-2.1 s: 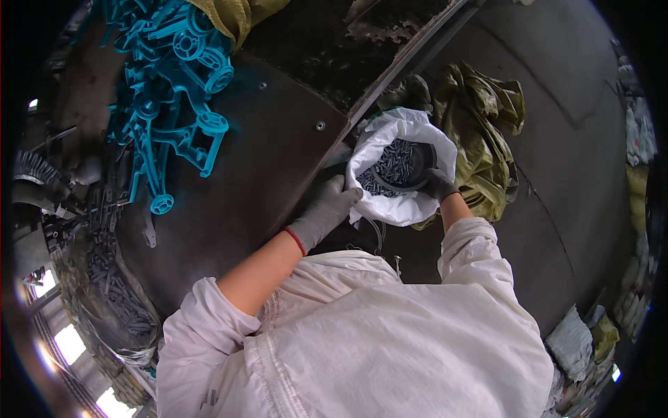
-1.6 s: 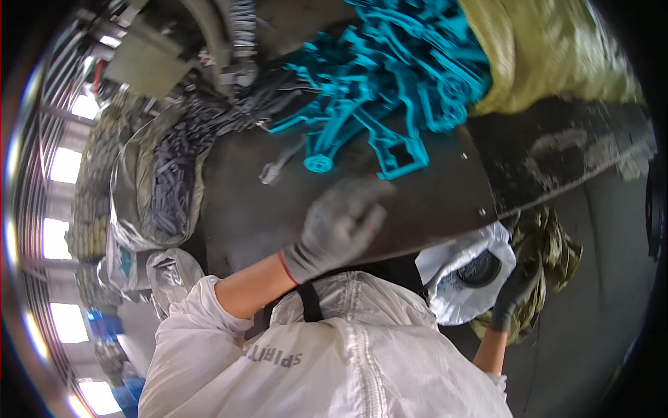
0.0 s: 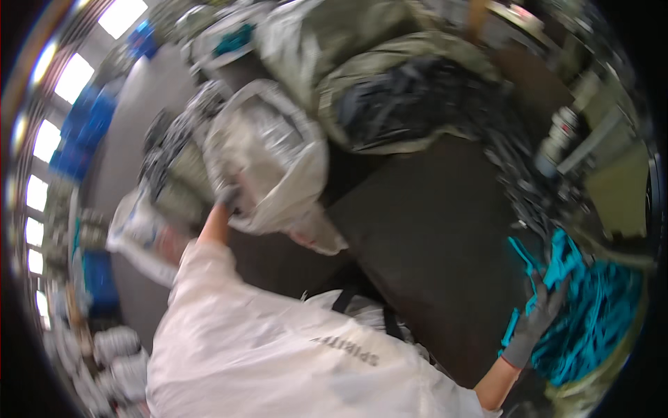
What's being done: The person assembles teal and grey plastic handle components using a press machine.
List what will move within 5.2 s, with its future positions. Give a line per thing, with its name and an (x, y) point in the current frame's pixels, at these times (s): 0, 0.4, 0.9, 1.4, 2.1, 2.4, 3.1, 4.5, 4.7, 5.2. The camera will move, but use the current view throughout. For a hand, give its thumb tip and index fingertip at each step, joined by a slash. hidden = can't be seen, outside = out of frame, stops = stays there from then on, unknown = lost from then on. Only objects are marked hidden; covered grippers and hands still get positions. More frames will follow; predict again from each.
open white woven sack: (267, 162) (367, 153) stops
teal plastic handle frame: hidden (556, 257) (565, 248) (556, 241) (544, 242) (553, 241) (546, 249) (522, 239) stops
grey trigger lever: hidden (474, 189) (526, 228) (521, 231) (510, 237) (518, 238) (502, 247) (482, 239) stops
left hand: (236, 187)/(239, 172) (473, 193)/(474, 197) (529, 226)/(519, 238) (525, 230)/(518, 235) (502, 168)/(513, 163) (497, 173)/(508, 160) (517, 241)/(506, 240) (523, 230)/(515, 235) (503, 206)/(505, 204) (498, 170)/(501, 151)
right hand: (532, 300)/(542, 271) (533, 276)/(558, 262) (543, 258)/(549, 246) (531, 259)/(548, 244) (522, 254)/(530, 241) (530, 256)/(541, 241) (520, 260)/(527, 248) (534, 254)/(544, 239) (525, 258)/(535, 244) (528, 255)/(532, 245)

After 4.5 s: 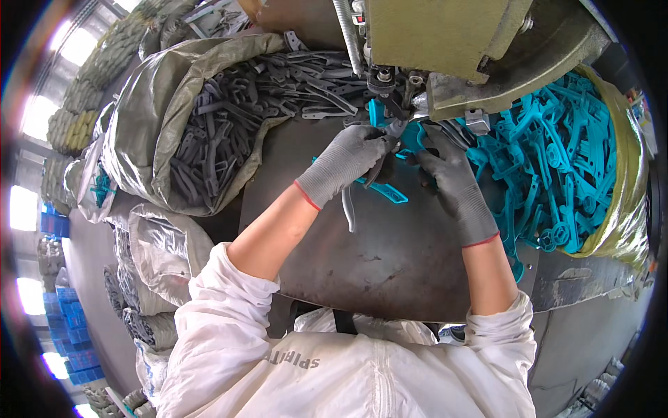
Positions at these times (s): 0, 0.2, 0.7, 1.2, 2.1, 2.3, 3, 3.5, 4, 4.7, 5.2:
teal plastic handle frame: (412, 138) (416, 142) (414, 141) (414, 149) (317, 213) stops
grey trigger lever: (383, 152) (389, 158) (389, 155) (392, 172) hidden hidden (297, 216) stops
teal plastic handle frame: hidden hidden hidden hidden (434, 142) (420, 138) (410, 136) (410, 150) (346, 199) stops
grey trigger lever: hidden hidden hidden (357, 142) (379, 143) (380, 146) (384, 151) (381, 166) hidden hidden hidden
teal plastic handle frame: hidden hidden hidden hidden hidden hidden hidden hidden hidden (454, 144) (417, 133)
grey trigger lever: hidden hidden hidden hidden hidden hidden hidden (341, 130) (359, 161) (379, 143) (377, 149)
left hand: (390, 143)/(389, 152) (356, 138)/(358, 133) (325, 112)/(315, 92) (350, 143)/(345, 153) (392, 139)/(392, 146) (398, 132)/(392, 152) (320, 121)/(316, 105) (351, 140)/(344, 145) (369, 167)/(369, 168) (383, 136)/(382, 148) (395, 134)/(392, 148)
right hand: (422, 153)/(423, 127) (419, 162)/(419, 139) (418, 158)/(417, 143) (419, 173)/(420, 151) (443, 164)/(440, 139) (433, 163)/(434, 136) (418, 168)/(423, 140) (421, 174)/(419, 152) (466, 126)/(472, 126) (457, 167)/(459, 155) (422, 153)/(421, 137)

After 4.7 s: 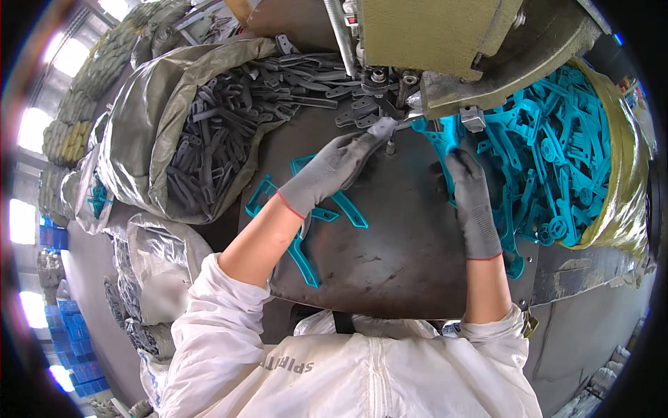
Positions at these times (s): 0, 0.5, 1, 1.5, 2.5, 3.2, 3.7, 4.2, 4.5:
teal plastic handle frame: (445, 141) (406, 133) (400, 140) (397, 146) (311, 207) stops
grey trigger lever: (371, 144) (370, 150) (374, 159) (379, 166) hidden hidden (286, 211) stops
teal plastic handle frame: hidden hidden hidden hidden (487, 167) (406, 136) (402, 134) stops
grey trigger lever: hidden hidden hidden (295, 130) (367, 145) (374, 148) (372, 150) (367, 149) (373, 147)
left hand: (374, 137)/(374, 149) (386, 134)/(384, 149) (309, 108)/(301, 97) (291, 137)/(298, 138) (374, 140)/(379, 146) (383, 142)/(387, 152) (262, 119)/(265, 110) (267, 114)/(266, 96) (371, 157)/(367, 165)
right hand: (450, 164)/(451, 152) (413, 152)/(412, 136) (404, 158)/(403, 141) (409, 167)/(410, 145) (498, 199)/(505, 181) (411, 157)/(410, 129) (409, 156)/(406, 129) (403, 155)/(405, 126) (408, 156)/(413, 126)

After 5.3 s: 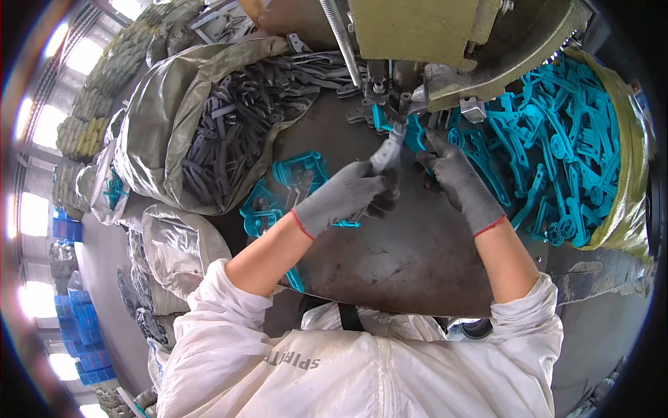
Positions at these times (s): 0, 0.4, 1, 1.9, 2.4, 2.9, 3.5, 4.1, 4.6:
teal plastic handle frame: (413, 134) (419, 132) (415, 142) hidden hidden (347, 192) stops
grey trigger lever: (396, 146) (395, 152) (397, 161) hidden hidden (340, 186) stops
teal plastic handle frame: hidden hidden (469, 146) (475, 148) (439, 127) (412, 136) (410, 133) (390, 129) (348, 190)
grey trigger lever: (382, 165) (341, 154) (246, 197) (395, 165) (383, 137) (386, 152) (387, 153) hidden hidden
grey trigger lever: hidden hidden hidden hidden hidden hidden hidden (420, 155) (373, 139)
left hand: (394, 179)/(391, 187) (357, 165)/(360, 171) (251, 201)/(248, 204) (389, 167)/(386, 166) (395, 124)/(396, 138) (364, 141)/(362, 139) (248, 120)/(258, 107) (403, 163)/(403, 146) (378, 138)/(379, 150)
right hand: (419, 155)/(424, 127) (429, 151)/(429, 126) (424, 166)/(425, 139) (477, 179)/(479, 149) (447, 148)/(447, 123) (418, 154)/(419, 126) (422, 157)/(426, 130) (425, 153)/(423, 136) (478, 140)/(481, 121)

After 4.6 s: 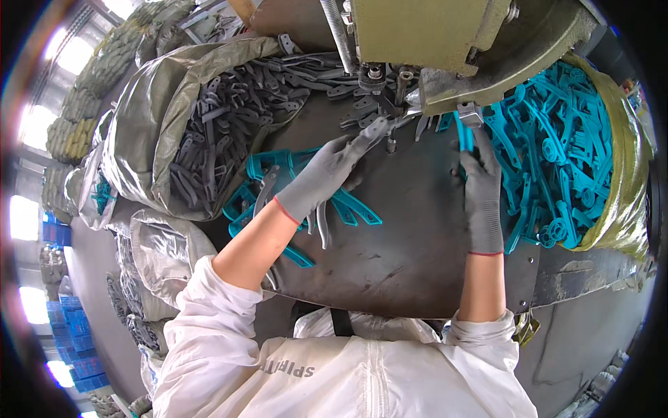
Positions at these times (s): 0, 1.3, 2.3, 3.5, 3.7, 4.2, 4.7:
teal plastic handle frame: (464, 136) (400, 142) (342, 194) stops
grey trigger lever: (363, 143) (387, 162) hidden (324, 204) stops
teal plastic handle frame: hidden hidden (483, 186) (381, 144) (376, 138) (392, 145) (327, 206)
grey trigger lever: hidden hidden (370, 141) (364, 164) (363, 154) (377, 166) (359, 186)
grey trigger lever: hidden hidden hidden hidden hidden (265, 122) (370, 148)
left hand: (369, 143)/(369, 155) (219, 145)/(214, 138) (373, 142)/(374, 145) (233, 145)/(230, 143) (212, 168)/(205, 163) (270, 142)/(269, 134) (382, 151)/(372, 159)
right hand: (470, 144)/(473, 125) (422, 171)/(423, 144) (469, 186)/(464, 174) (417, 162)/(417, 137) (417, 160)/(419, 132) (414, 171)/(416, 146) (467, 143)/(466, 129)

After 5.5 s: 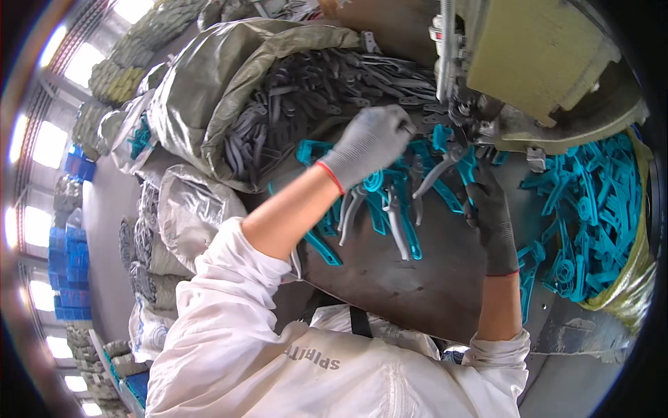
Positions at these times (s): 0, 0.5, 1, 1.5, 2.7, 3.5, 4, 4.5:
teal plastic handle frame: (314, 240) (314, 240) (314, 240) (314, 240) (314, 240) (314, 240) (298, 229) (319, 195)
grey trigger lever: (292, 243) (292, 243) (292, 243) (292, 243) (292, 243) (292, 243) (277, 249) (302, 212)
teal plastic handle frame: (328, 180) (328, 180) (328, 180) (328, 180) (328, 180) (328, 180) (328, 180) (332, 143)
grey trigger lever: (304, 184) (304, 184) (304, 184) (304, 184) (304, 184) (304, 184) (304, 184) (321, 153)
teal plastic handle frame: (400, 204) (400, 204) (400, 204) (400, 204) (400, 204) (400, 204) (400, 204) (325, 189)
grey trigger lever: (396, 222) (396, 222) (396, 222) (396, 222) (396, 222) (396, 222) (396, 222) (320, 216)
teal plastic handle frame: (466, 165) (467, 162) (466, 166) (385, 163) (385, 163) (385, 163) (385, 163) (378, 141)
grey trigger lever: (436, 172) (437, 173) (442, 179) hidden hidden (365, 189) (365, 189) (366, 155)
teal plastic handle frame: (529, 270) (529, 270) (529, 270) (529, 270) (462, 159) (461, 168) (436, 161) (389, 126)
grey trigger lever: hidden hidden (308, 109) (419, 161) (431, 168) (439, 178) (423, 178) (413, 180)
left hand: (404, 130)/(402, 127) (261, 147)/(251, 135) (315, 122)/(311, 113) (424, 166)/(416, 168) (426, 162)/(427, 161) (274, 224)/(261, 217) (289, 208)/(296, 211) (323, 186)/(323, 169)
right hand: (469, 188)/(474, 162) (475, 189)/(481, 164) (465, 193)/(470, 172) (527, 290)/(542, 265) (458, 178)/(460, 161) (464, 187)/(467, 166) (452, 192)/(457, 169) (359, 192)/(380, 157)

